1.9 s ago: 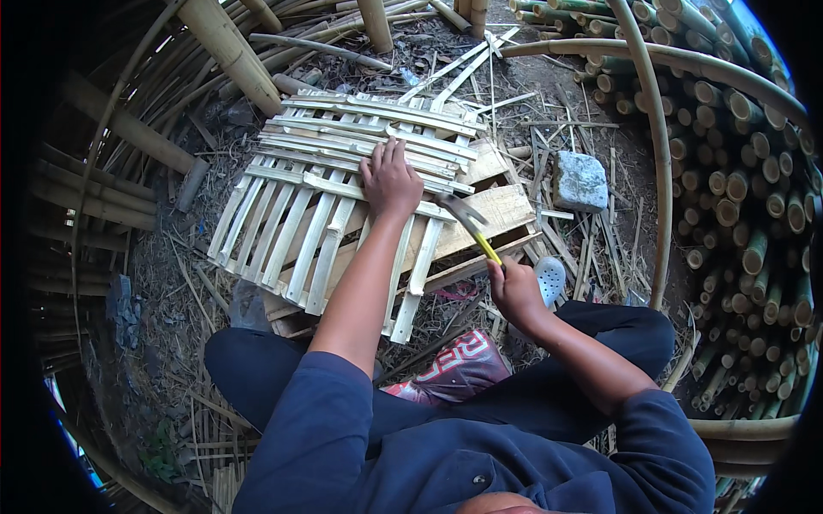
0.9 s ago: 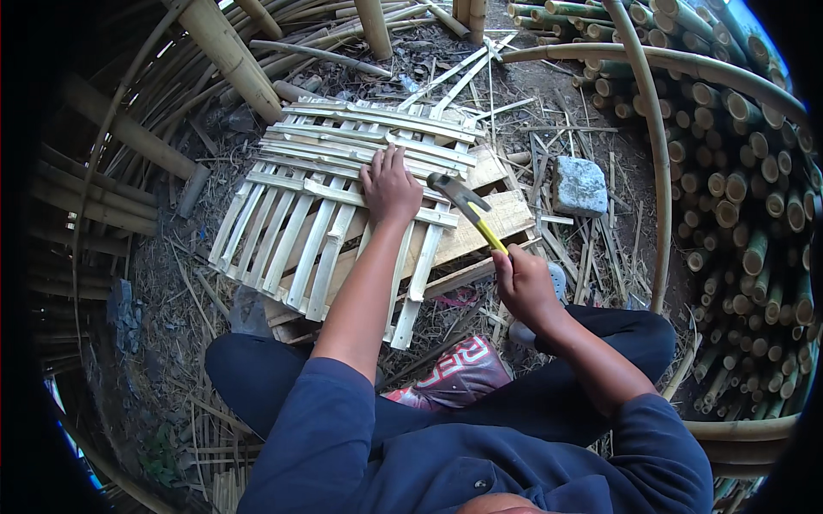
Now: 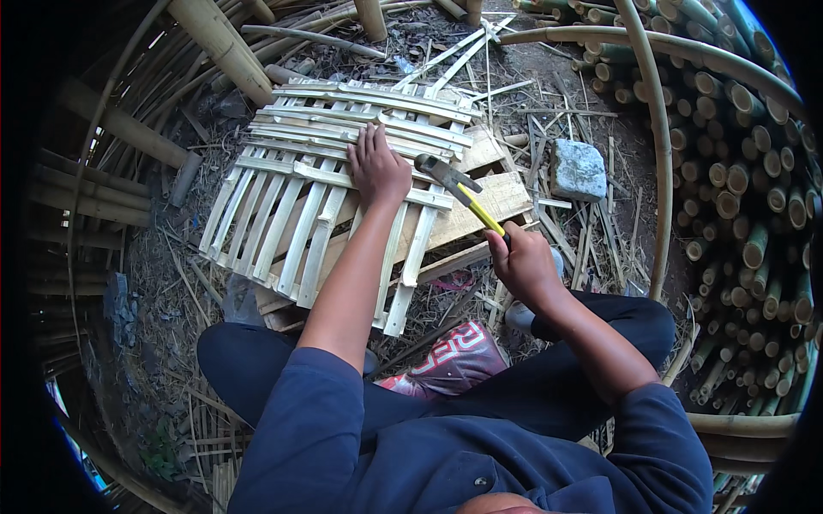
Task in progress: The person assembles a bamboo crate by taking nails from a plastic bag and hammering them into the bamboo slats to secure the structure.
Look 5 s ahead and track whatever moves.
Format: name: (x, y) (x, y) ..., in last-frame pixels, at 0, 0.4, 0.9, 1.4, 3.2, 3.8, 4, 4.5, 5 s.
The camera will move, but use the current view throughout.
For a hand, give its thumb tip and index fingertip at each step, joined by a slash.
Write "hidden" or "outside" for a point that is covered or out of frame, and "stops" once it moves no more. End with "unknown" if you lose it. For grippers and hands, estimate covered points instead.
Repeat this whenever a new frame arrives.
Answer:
claw hammer with yellow and black handle: (480, 212) (473, 218) (469, 224) (502, 238) (514, 184) (473, 214) (472, 217) (471, 219) (474, 213)
left hand: (390, 147)/(379, 124) (390, 151)/(375, 124) (391, 149)/(375, 122) (389, 148)/(375, 124) (435, 203)/(430, 148) (395, 149)/(391, 122) (397, 151)/(392, 125) stops
right hand: (483, 236)/(505, 253) (482, 236)/(505, 255) (479, 244)/(502, 260) (484, 243)/(500, 259) (525, 210)/(527, 245) (488, 232)/(502, 257) stops

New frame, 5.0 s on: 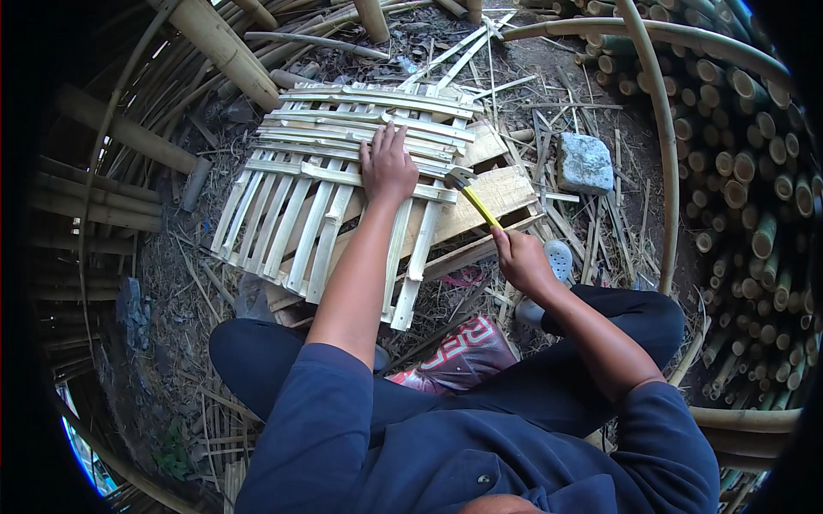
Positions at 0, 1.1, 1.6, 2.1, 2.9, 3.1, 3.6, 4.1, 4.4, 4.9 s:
claw hammer with yellow and black handle: (480, 207) (474, 216) (477, 214) (475, 212) (521, 227) (469, 216) (475, 216) (479, 225) (495, 195) (511, 157)
left hand: (405, 149)/(403, 125) (405, 148)/(404, 125) (406, 148)/(405, 126) (405, 149)/(406, 127) (406, 149)/(407, 127) (406, 149)/(408, 128) (404, 148)/(406, 128) (404, 150)/(408, 128) (408, 149)/(408, 129) (442, 196)/(428, 160)
right hand: (494, 232)/(506, 253) (485, 237)/(500, 257) (489, 235)/(506, 252) (490, 234)/(505, 255) (502, 238)/(513, 245) (482, 234)/(499, 250) (489, 235)/(505, 253) (488, 241)/(504, 256) (505, 216)/(524, 245) (513, 180)/(521, 219)

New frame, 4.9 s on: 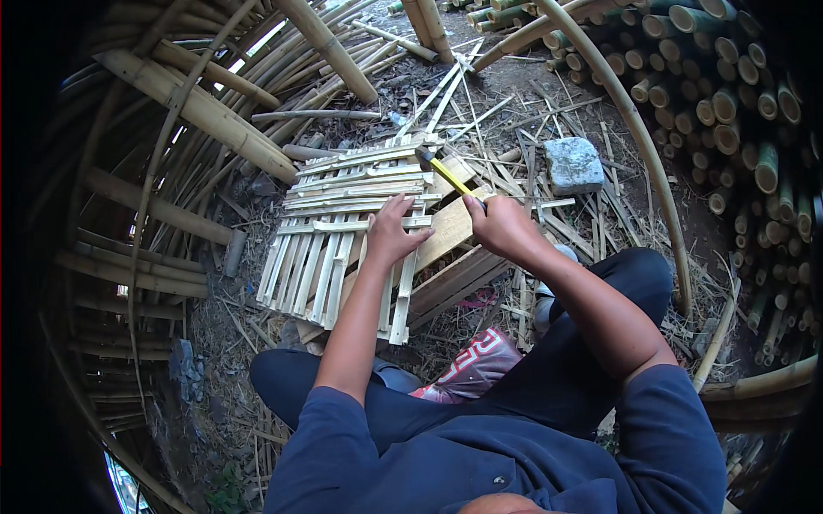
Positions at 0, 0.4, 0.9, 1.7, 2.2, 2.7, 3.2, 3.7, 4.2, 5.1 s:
claw hammer with yellow and black handle: (451, 180) (437, 193) (425, 213) (376, 275) stops
left hand: (428, 228)/(411, 200) (426, 230)/(411, 224) (378, 257)/(378, 236) (355, 280)/(359, 248) (491, 186)/(498, 173) (504, 191)/(503, 172) (500, 192)/(499, 174) stops
right hand: (466, 198)/(488, 229) (450, 209)/(476, 236) (444, 228)/(470, 247) (409, 272)/(420, 259) (493, 177)/(498, 177) (609, 237)/(619, 241) (596, 265)/(607, 265) (624, 254)/(638, 249) (635, 259)/(641, 255) (635, 272)/(631, 281)

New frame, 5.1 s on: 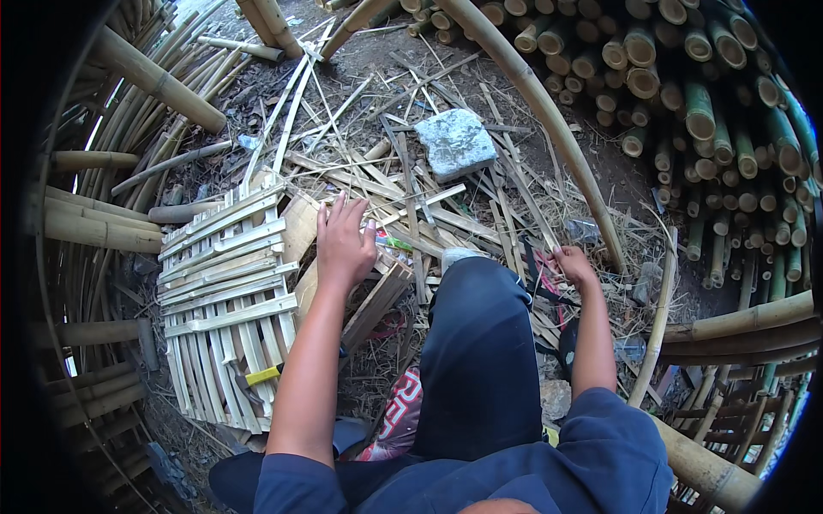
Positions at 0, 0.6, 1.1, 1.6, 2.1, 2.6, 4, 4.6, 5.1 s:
long weathered bamboo slat: (529, 202) (432, 123) (483, 143) (479, 147) (459, 150) (393, 72) (173, 409) (174, 385) (200, 375)
right hand: (554, 247)/(551, 257) (511, 209)/(509, 184) (501, 219)/(503, 216) (496, 218)/(501, 220) (490, 230)/(492, 229) (486, 164)/(495, 187) (238, 341)/(226, 325) (249, 326)/(250, 307) (287, 309)/(294, 314)

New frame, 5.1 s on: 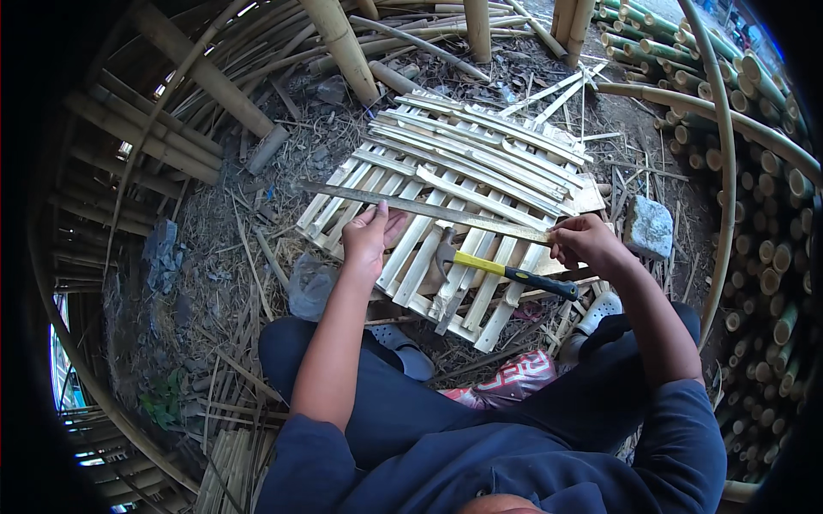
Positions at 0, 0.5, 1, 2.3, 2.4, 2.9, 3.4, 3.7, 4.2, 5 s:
long weathered bamboo slat: (431, 211) (440, 207) (449, 204) (459, 182) (465, 171) (509, 78) hidden hidden hidden hidden
left hand: (383, 201)/(395, 205) (397, 194)/(407, 197) (409, 202)/(412, 205) (453, 220)/(456, 223) (447, 220)/(451, 223) (417, 200)/(418, 196) (344, 188)/(331, 169) (396, 205)/(410, 184) (606, 226)/(618, 228) (623, 238)/(637, 223)
right hand: (553, 236)/(550, 243) (544, 247)/(540, 253) (541, 244)/(541, 250) (555, 200)/(560, 203) (572, 185)/(574, 189) (597, 149)/(613, 109) (559, 239)/(552, 211) (603, 219)/(605, 183) (671, 270)/(668, 272) (648, 297)/(655, 302)

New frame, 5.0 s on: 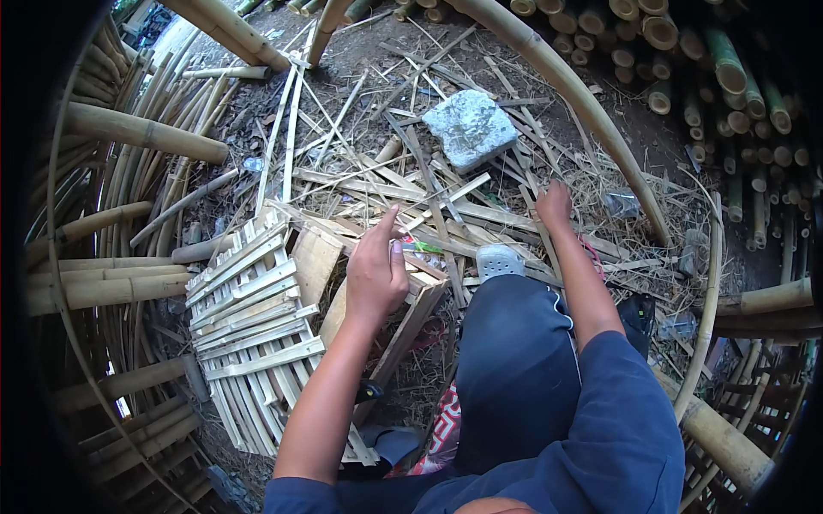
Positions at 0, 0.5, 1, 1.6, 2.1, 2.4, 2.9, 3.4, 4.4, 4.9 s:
pale gray stone block: (469, 130) (469, 130) (447, 131) (383, 142) stops
flat gray-brown bamboo slat: hidden hidden hidden (505, 144) (505, 144) (513, 146) (483, 114) (413, 134) (416, 160) (416, 160)
narrow tan bamboo strip: (517, 103) (517, 103) (517, 103) (517, 103) (517, 103) (517, 103) (517, 103) (517, 103) (517, 103) (526, 139)
left hand: (395, 244)/(394, 208) (390, 251)/(389, 217) (396, 248)/(393, 218) (391, 252)/(388, 221) (394, 250)/(392, 221) (398, 248)/(396, 220) (392, 248)/(393, 221) (392, 249)/(393, 223) (394, 247)/(394, 221) (394, 251)/(392, 227)
right hand: (538, 187)/(549, 181) (497, 151)/(518, 148) (464, 134)/(491, 129) (437, 164)/(446, 150) (522, 183)/(532, 182) (535, 189)/(537, 186) (501, 175)/(508, 164) (462, 177)/(467, 159) (551, 159)/(556, 157) (566, 181)/(558, 196)

